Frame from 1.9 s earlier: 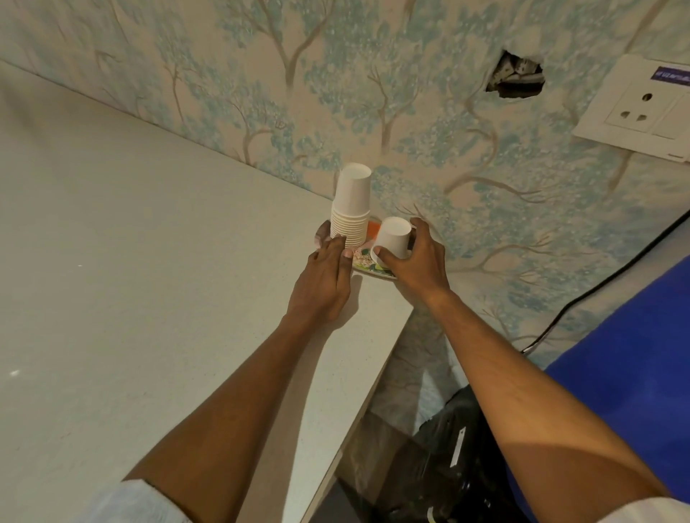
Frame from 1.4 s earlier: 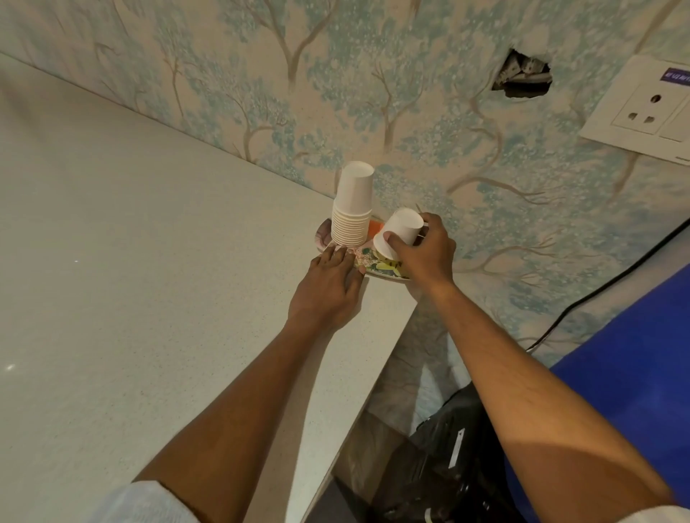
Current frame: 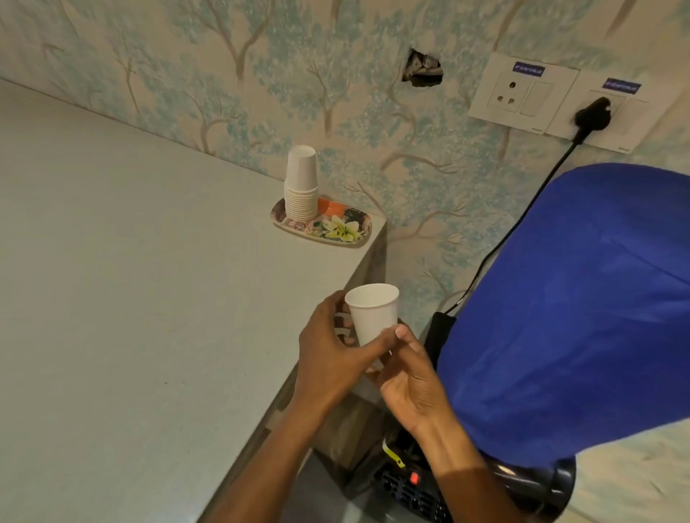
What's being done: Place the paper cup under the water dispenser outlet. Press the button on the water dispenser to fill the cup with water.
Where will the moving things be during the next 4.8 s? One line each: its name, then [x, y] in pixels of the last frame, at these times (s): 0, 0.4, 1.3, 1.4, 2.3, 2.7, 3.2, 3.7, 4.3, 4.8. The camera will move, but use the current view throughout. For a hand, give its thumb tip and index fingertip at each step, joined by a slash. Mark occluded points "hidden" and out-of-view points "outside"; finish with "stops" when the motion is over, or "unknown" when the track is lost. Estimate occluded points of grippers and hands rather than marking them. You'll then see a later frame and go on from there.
white paper cup: [374, 313] [383, 346] [398, 409] [402, 419] [415, 490] [423, 498] outside outside [436, 522] [440, 517]
left hand: [396, 332]/[356, 291] [400, 369]/[369, 323] [414, 453]/[383, 385] [409, 458]/[381, 395] outside/[394, 463] outside/[402, 478] outside/[414, 512] outside outside/[413, 470] [448, 506]/[413, 448]
right hand: [384, 332]/[373, 312] [370, 382]/[399, 327] [379, 424]/[412, 393] [380, 431]/[412, 402] [393, 503]/[428, 475] [399, 513]/[437, 485] outside/[446, 517] outside outside/[447, 513] [421, 513]/[443, 509]

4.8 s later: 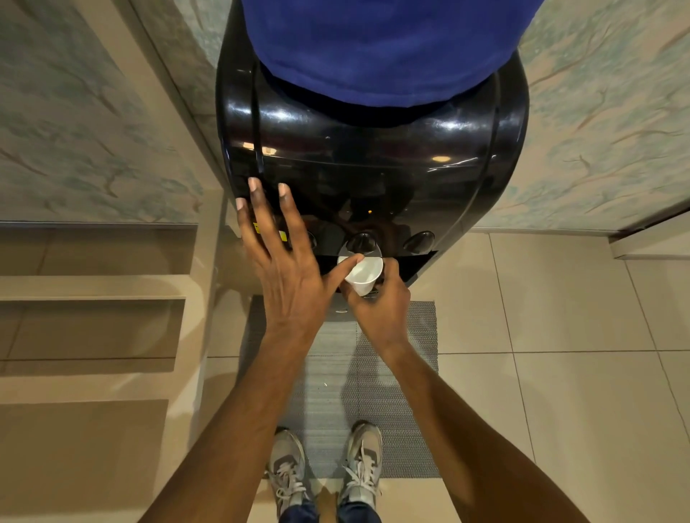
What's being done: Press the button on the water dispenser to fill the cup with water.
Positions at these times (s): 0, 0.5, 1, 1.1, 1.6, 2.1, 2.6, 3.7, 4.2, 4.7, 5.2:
left hand: [362, 251]/[276, 194] [359, 241]/[274, 192] [362, 233]/[285, 190] [363, 234]/[285, 192] [360, 232]/[283, 188] [363, 231]/[282, 187] [365, 233]/[286, 179] [364, 232]/[286, 186] stops

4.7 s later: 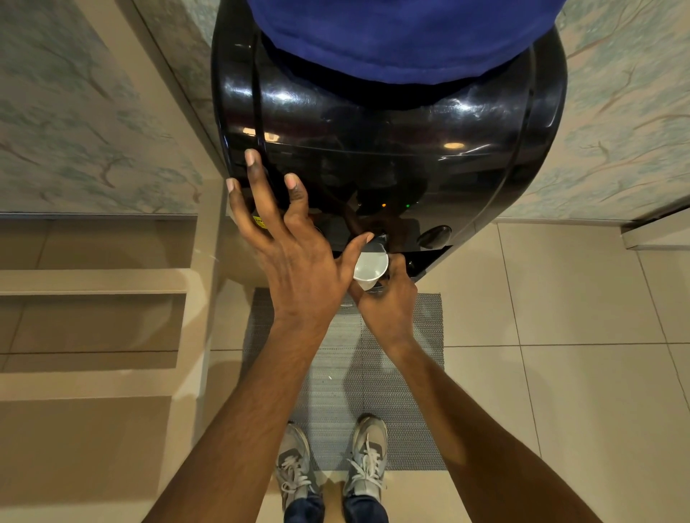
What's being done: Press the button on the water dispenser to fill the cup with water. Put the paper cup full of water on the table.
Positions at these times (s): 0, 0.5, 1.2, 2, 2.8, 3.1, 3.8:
white paper cup: [370, 266] [369, 267] [369, 269] [370, 269] [371, 282] [370, 300] [531, 158]
left hand: [375, 227]/[288, 177] [375, 225]/[290, 179] [375, 241]/[285, 176] [376, 239]/[288, 176] [337, 233]/[274, 190] [300, 243]/[242, 201] [228, 266]/[255, 152]
right hand: [343, 276]/[374, 260] [343, 277]/[374, 259] [341, 279]/[375, 260] [344, 276]/[375, 258] [347, 297]/[381, 268] [345, 317]/[382, 281] [401, 298]/[581, 43]

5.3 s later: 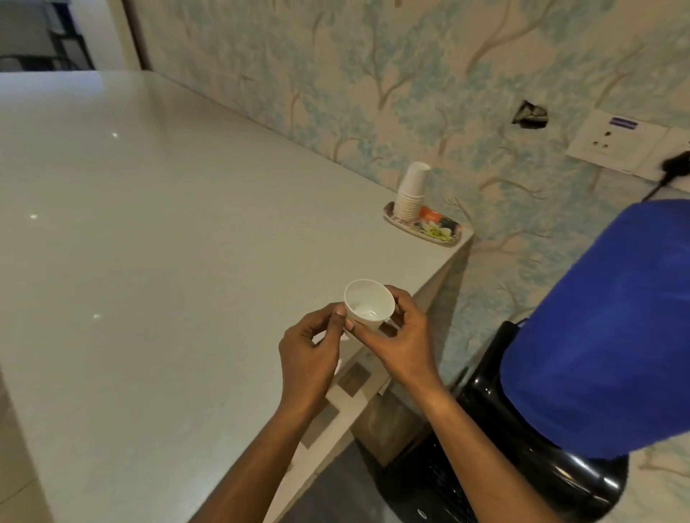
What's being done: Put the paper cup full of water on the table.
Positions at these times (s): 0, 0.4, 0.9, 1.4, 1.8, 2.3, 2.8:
white paper cup: [369, 304] [310, 287] [288, 286] [285, 291] [284, 293] stops
left hand: [339, 308]/[343, 302] [280, 293]/[285, 285] [261, 292]/[267, 287] [259, 295]/[264, 290] [258, 299]/[267, 293] [267, 312]/[264, 294] [260, 319]/[259, 297]
right hand: [348, 322]/[373, 286] [291, 306]/[313, 274] [272, 304]/[292, 274] [269, 309]/[289, 279] [269, 313]/[289, 281] [284, 320]/[297, 288] [283, 324]/[295, 290]

